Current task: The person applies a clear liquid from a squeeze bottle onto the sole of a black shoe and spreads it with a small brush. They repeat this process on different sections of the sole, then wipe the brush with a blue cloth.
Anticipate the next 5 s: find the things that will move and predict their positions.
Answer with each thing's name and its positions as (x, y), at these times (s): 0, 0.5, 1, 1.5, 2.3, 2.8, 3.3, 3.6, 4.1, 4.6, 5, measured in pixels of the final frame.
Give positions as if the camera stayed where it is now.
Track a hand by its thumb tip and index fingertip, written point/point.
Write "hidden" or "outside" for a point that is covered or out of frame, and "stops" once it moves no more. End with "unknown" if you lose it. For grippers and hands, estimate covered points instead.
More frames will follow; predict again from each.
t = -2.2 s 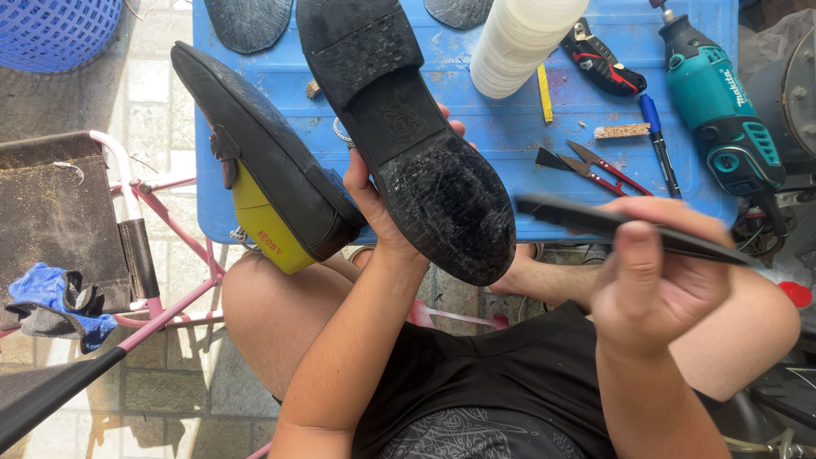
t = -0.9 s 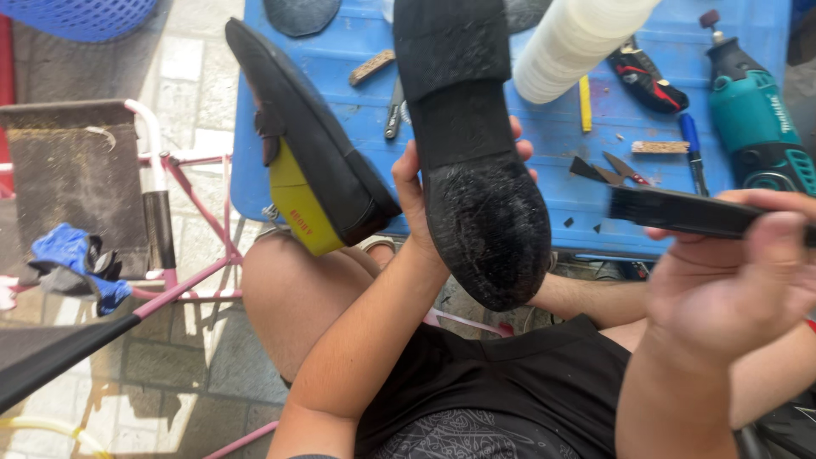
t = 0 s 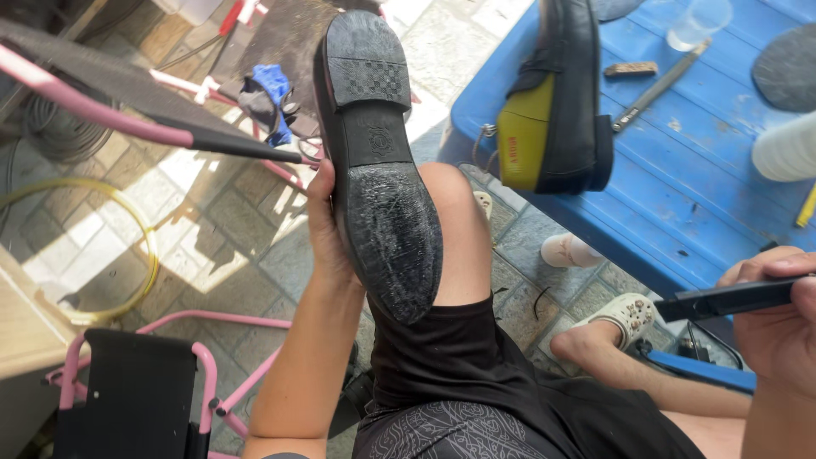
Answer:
black loafer with yellow last: (375, 163) (350, 180) (329, 174) (444, 100) (593, 327) (657, 262) (698, 140) (725, 138) (737, 177) (739, 169) (726, 165)
small black brush: (746, 298) (729, 285) (733, 275) (652, 285) outside (749, 374) (810, 337) (797, 222) (795, 206) hidden hidden
white squeeze bottle: (791, 148) (791, 148) (791, 148) (791, 148) (791, 148) (791, 148) (791, 148) (791, 148) outside outside outside
left hand: (316, 159)/(385, 152) (292, 180)/(366, 173) (275, 168)/(340, 157) (396, 77)/(474, 82) (572, 245)/(590, 288) (632, 332)/(641, 282) (639, 99)/(704, 119) (674, 99)/(717, 91) (690, 132)/(731, 141) (689, 113)/(760, 148) (685, 116)/(745, 152)
right hand: (810, 283)/(775, 286) (789, 264)/(757, 272) (757, 267)/(737, 272) (626, 288)/(611, 274) (698, 368)/(770, 297) (764, 361)/(741, 342) (771, 327)/(791, 280) outside/(777, 164) outside outside outside

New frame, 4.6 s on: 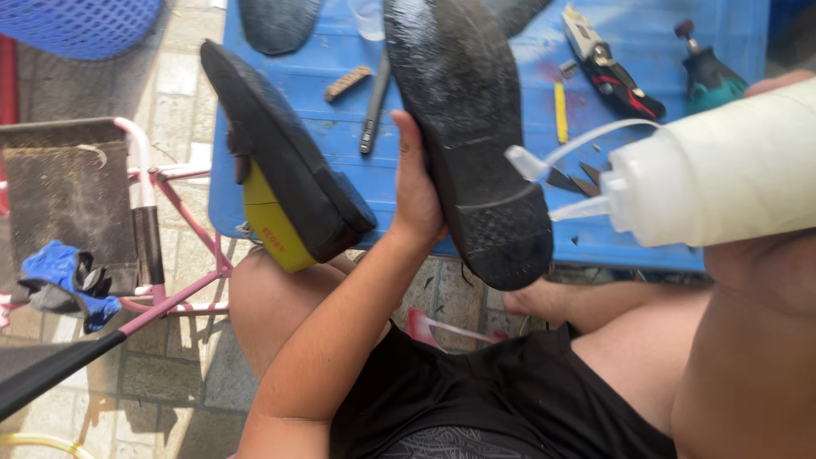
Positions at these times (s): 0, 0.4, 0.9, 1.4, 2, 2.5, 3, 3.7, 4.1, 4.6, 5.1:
black loafer with yellow last: (469, 134) (461, 133) (459, 134) (452, 128) (453, 130) (450, 134) (446, 134) (430, 144) (429, 145) (429, 142) (438, 143)
small black brush: hidden hidden hidden hidden hidden hidden hidden (560, 177) (528, 151) (546, 148) (688, 163)
white squeeze bottle: (720, 172) (715, 182) (707, 175) (711, 208) (683, 224) (667, 195) (696, 189) (567, 83) (556, 45) (543, 68) (543, 68)
left hand: (392, 114)/(477, 102) (394, 116)/(472, 108) (390, 116)/(467, 106) (385, 113)/(462, 103) (386, 116)/(460, 102) (382, 119)/(459, 108) (374, 121)/(452, 107) (354, 128)/(427, 105) (347, 131)/(422, 102) (349, 128)/(434, 108) (368, 136)/(442, 110)
right hand: outside/(757, 118) (782, 232)/(742, 151) (768, 224)/(738, 148) (777, 258)/(738, 172) (721, 260)/(757, 159) (712, 230)/(742, 145) (773, 228)/(731, 159) (634, 71)/(548, 74) (576, 58)/(520, 50) (596, 75)/(513, 103) outside/(709, 153)

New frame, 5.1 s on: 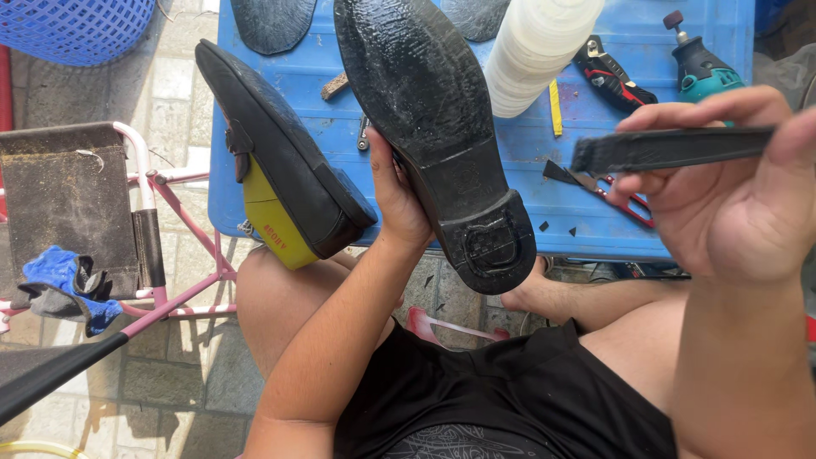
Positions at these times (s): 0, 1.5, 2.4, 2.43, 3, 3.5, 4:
black loafer with yellow last: (436, 138) (434, 140) (423, 133) (423, 133) (411, 152) (404, 173) (401, 161)
small black brush: (682, 149) (694, 184) (694, 252) (674, 253) (671, 264) (709, 250) (699, 294)
left hand: (367, 132)/(440, 105) (369, 150)/(434, 114) (394, 195)/(425, 128) (395, 195)/(424, 128) (408, 223)/(419, 152) (418, 237)/(419, 179) (417, 225)/(413, 168)
right hand: (814, 121)/(702, 139) (659, 176)/(692, 170) (686, 242)/(710, 246) (674, 244)/(698, 248) (664, 247)/(680, 257) (703, 237)/(725, 248) (644, 262)/(675, 252)

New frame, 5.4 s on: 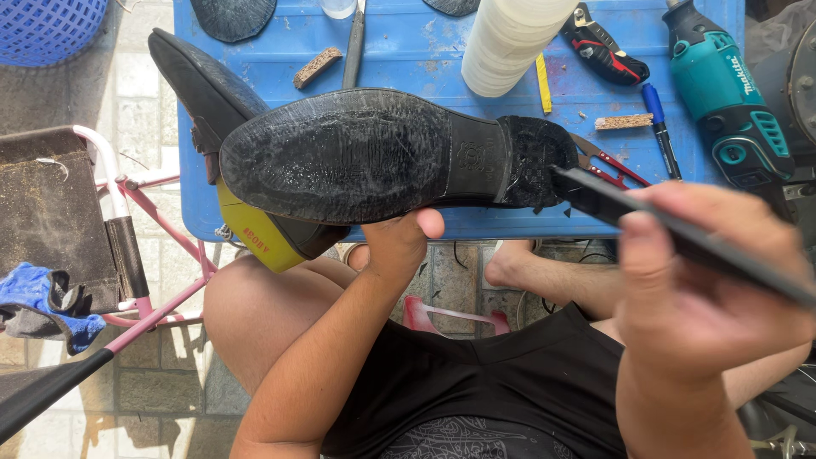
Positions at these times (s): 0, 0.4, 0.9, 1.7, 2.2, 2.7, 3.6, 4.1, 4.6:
black loafer with yellow last: (395, 158) (394, 158) (416, 139) (423, 149) (421, 147) (427, 146) (467, 175) (464, 176) (476, 190)
small black brush: (682, 236) (691, 159) (641, 183) (684, 165) (679, 173) (649, 184) (609, 219) (587, 180) (709, 192)
left hand: (435, 217)/(423, 179) (432, 221)/(421, 177) (400, 197)/(392, 117) (394, 205)/(407, 122) (387, 191)/(418, 126) (391, 198)/(406, 115) (409, 207)/(450, 131) (412, 215)/(441, 136) (416, 223)/(476, 157)
right hand: (634, 217)/(669, 209) (650, 159)/(678, 152) (597, 214)/(614, 157) (609, 187)/(652, 146) (607, 199)/(657, 154) (595, 203)/(645, 173) (534, 277)/(598, 199) (494, 257)/(537, 143) (573, 248)/(656, 116)

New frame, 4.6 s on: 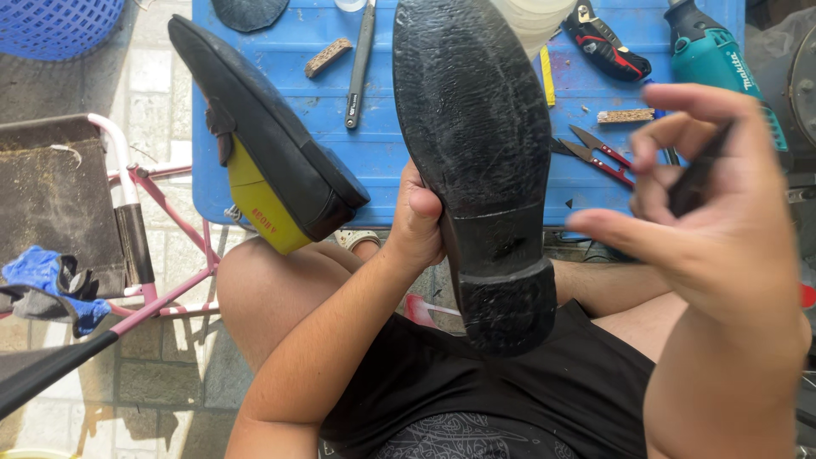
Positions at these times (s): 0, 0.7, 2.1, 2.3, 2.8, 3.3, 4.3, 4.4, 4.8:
black loafer with yellow last: (479, 176) (71, 311) (193, 227) (244, 246) (284, 254) (277, 261) (252, 137) stops
black loafer with yellow last: (268, 138) (268, 138) (271, 131) (300, 148) (320, 133) (331, 140) (505, 167) (501, 167) (496, 176)
small black brush: (699, 172) (436, 270) (402, 257) (420, 254) (442, 235) (445, 218) (575, 266) (570, 270) (568, 273)
left hand: (421, 204)/(480, 147) outside/(41, 243) (115, 219)/(202, 186) (168, 235)/(267, 203) (202, 244)/(306, 210) (199, 260)/(299, 227) (263, 130)/(252, 92) (260, 131)/(247, 94) (238, 117)/(233, 84)
right hand: (570, 228)/(650, 102) (403, 285)/(403, 273) (365, 232)/(388, 190) (399, 224)/(419, 209) (414, 208)/(418, 185) (410, 195)/(416, 159) (545, 248)/(561, 210) (534, 251)/(556, 218) (536, 262)/(567, 212)

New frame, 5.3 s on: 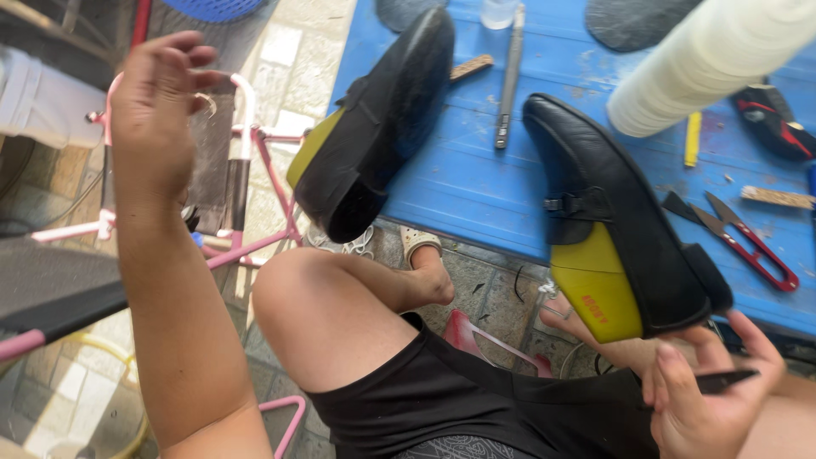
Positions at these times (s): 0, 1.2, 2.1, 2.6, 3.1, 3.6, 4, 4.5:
small black brush: (714, 381) (605, 358) (593, 363) (592, 362) (597, 359) (593, 386) (593, 359) (573, 397)
blue and grey cloth glove: (195, 236) (342, 350) (498, 340) (492, 334) (504, 328) (470, 358) (501, 316) (440, 369)
left hand: (181, 62)/(200, 51) (331, 370)/(307, 327) (505, 366)/(504, 346) (505, 359)/(500, 344) (508, 357)/(503, 335) (463, 384)/(439, 366) (483, 347)/(499, 318) (424, 371)/(439, 356)
right hand: (665, 346)/(734, 318) (600, 364)/(597, 334) (561, 369)/(554, 346) (573, 367)/(571, 345) (576, 360)/(577, 338) (582, 382)/(573, 353) (567, 361)/(564, 336) (555, 397)/(542, 372)

